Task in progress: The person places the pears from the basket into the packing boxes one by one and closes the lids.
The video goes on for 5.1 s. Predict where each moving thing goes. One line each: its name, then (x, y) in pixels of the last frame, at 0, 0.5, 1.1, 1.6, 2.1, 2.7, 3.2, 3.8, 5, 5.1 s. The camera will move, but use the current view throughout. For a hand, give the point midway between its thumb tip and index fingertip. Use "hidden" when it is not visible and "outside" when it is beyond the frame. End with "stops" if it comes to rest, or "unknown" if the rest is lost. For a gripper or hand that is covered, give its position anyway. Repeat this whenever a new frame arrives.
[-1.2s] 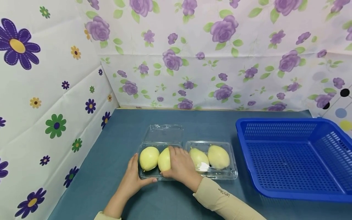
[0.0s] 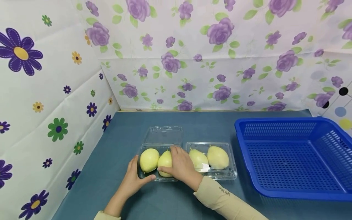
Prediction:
left hand: (145, 163) (136, 151) (135, 136) (138, 133) (139, 133) (138, 132) (137, 131) stops
right hand: (163, 155) (170, 140) (175, 133) unknown

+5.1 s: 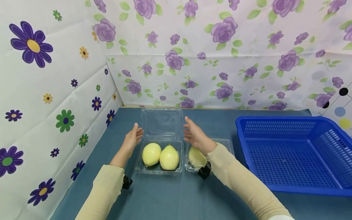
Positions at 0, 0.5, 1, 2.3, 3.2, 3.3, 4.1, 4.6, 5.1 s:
left hand: (138, 125) (137, 126) (137, 127) (134, 131) (134, 142) (133, 142) (135, 157) stops
right hand: (182, 121) (181, 123) (180, 125) (181, 136) (180, 147) (180, 147) (179, 155) (178, 163) (178, 167)

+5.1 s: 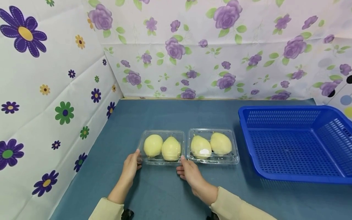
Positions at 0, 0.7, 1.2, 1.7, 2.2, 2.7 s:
left hand: (139, 150) (140, 154) (139, 158) (139, 157) (140, 154) (140, 154)

